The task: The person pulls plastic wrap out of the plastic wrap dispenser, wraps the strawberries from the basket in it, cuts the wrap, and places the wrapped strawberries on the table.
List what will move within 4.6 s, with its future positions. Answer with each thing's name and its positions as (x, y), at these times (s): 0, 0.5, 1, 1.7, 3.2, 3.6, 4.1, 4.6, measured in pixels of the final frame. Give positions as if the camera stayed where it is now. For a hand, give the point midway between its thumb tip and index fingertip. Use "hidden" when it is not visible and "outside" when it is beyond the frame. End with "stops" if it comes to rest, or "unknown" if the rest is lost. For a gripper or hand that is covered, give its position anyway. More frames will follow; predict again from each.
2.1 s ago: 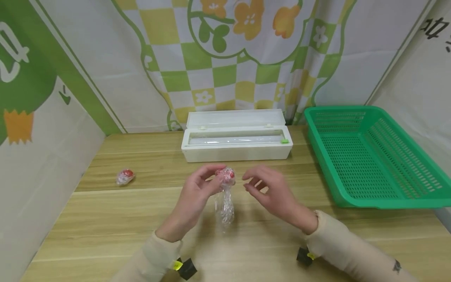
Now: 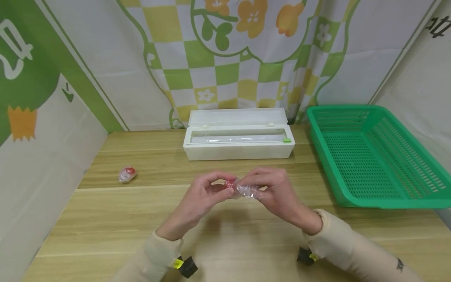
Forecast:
right hand: (233, 186) (235, 184) (233, 182) (236, 173) (237, 177) (235, 178) stops

